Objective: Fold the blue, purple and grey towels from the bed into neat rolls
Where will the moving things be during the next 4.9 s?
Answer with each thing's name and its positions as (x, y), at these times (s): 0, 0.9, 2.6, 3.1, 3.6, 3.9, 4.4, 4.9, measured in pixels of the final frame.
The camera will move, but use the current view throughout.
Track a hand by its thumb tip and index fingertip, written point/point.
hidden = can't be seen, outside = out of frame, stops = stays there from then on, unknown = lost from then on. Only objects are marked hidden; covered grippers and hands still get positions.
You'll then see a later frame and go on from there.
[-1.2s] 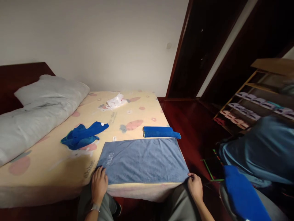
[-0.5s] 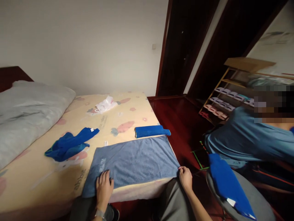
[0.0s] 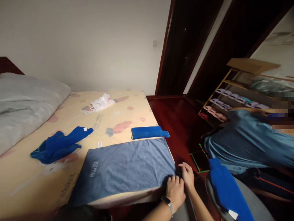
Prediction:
grey-blue towel with white lettering: (126, 169) (121, 168) (88, 183) (129, 195) (132, 172) (133, 173) (132, 166) (132, 167)
left hand: (185, 192)/(183, 183) (148, 184)/(151, 183) unknown
right hand: (182, 164)/(178, 165) (150, 132)/(147, 131) (140, 157)/(139, 154) (163, 161)/(164, 161) (146, 143)/(148, 145) (145, 143)/(147, 145) (144, 134)/(146, 135) (156, 179)/(156, 180)

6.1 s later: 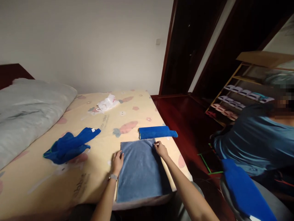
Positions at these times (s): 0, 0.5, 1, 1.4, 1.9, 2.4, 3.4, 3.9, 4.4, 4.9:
left hand: (122, 154)/(123, 152) (123, 146)/(124, 143) (122, 143)/(124, 142) (122, 142)/(123, 141) (130, 172)/(129, 162) (118, 192)/(118, 188) (115, 196)/(116, 193) (122, 204)/(130, 188) (128, 199)/(134, 186) (121, 200)/(128, 187)
right hand: (156, 145)/(156, 144) (156, 141)/(155, 140) (149, 145)/(148, 139) (150, 144)/(149, 139) (149, 172)/(150, 161) (169, 182)/(168, 177) (171, 185)/(168, 183) (165, 198)/(158, 185) (150, 194)/(144, 183) (165, 192)/(159, 180)

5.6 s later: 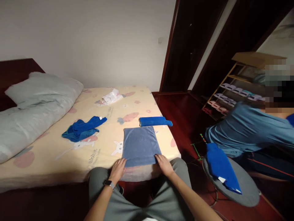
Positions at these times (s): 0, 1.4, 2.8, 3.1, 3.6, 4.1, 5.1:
left hand: (123, 168)/(127, 160) (122, 155)/(123, 153) (131, 158)/(133, 151) (134, 161)/(135, 152) (128, 160)/(130, 153) (125, 159)/(129, 152) (125, 158)/(129, 153)
right hand: (159, 162)/(154, 156) (161, 151)/(159, 152) (152, 155)/(151, 148) (144, 161)/(143, 151) (154, 157)/(153, 149) (156, 156)/(154, 149) (158, 154)/(153, 149)

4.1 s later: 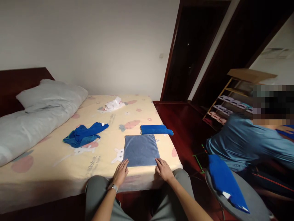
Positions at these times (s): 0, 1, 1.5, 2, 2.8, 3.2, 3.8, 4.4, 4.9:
left hand: (126, 168)/(129, 161) (125, 166)/(130, 161) (127, 164)/(131, 162) (126, 165)/(130, 162) (125, 154)/(125, 152) (125, 155)/(125, 157) (125, 154)/(125, 154) (130, 155)/(132, 150) (140, 163)/(141, 153)
right hand: (157, 166)/(155, 159) (159, 164)/(154, 158) (158, 162)/(156, 160) (158, 163)/(155, 160) (159, 153)/(158, 151) (158, 154)/(158, 155) (160, 151)/(159, 152) (160, 152)/(159, 149) (145, 162)/(144, 153)

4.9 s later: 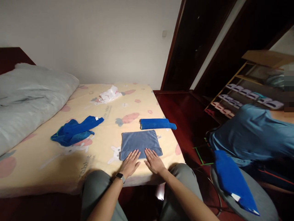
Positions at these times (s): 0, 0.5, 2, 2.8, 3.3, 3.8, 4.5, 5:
grey-blue towel with white lettering: (141, 144) (140, 145) (140, 149) (141, 148) (141, 146) (142, 149) stops
left hand: (140, 163)/(141, 152) (126, 161)/(129, 151) (122, 154)/(125, 149) (128, 160)/(132, 150) (123, 153)/(125, 148) (124, 151)/(124, 147) (126, 150)/(127, 144) (127, 155)/(131, 145)
right hand: (145, 161)/(144, 151) (155, 159)/(153, 148) (161, 149)/(160, 146) (154, 159)/(151, 149) (159, 151)/(157, 146) (161, 147)/(161, 149) (161, 148)/(160, 144) (155, 154)/(152, 144)

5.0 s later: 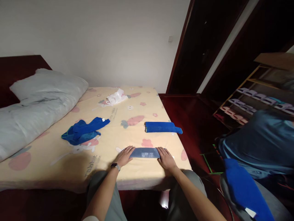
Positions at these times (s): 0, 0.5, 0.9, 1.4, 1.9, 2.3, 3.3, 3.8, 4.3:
grey-blue towel with white lettering: (146, 153) (147, 152) (147, 153) (153, 144) (163, 133) stops
bright blue towel with white tag: (88, 128) (88, 128) (88, 128) (88, 128) (88, 128) (88, 128) (87, 129) (87, 130) (123, 148)
left hand: (132, 157)/(136, 147) (128, 158)/(131, 147) (130, 149)/(129, 153) (138, 143)/(137, 143) (150, 133)/(147, 132) (148, 133)/(146, 133) (102, 135)/(101, 131) (98, 133)/(93, 132) (122, 154)/(127, 148)
right hand: (160, 158)/(157, 148) (166, 157)/(164, 147) (168, 151)/(169, 153) (172, 142)/(171, 144) (179, 132)/(180, 132) (178, 133)/(180, 134) unknown

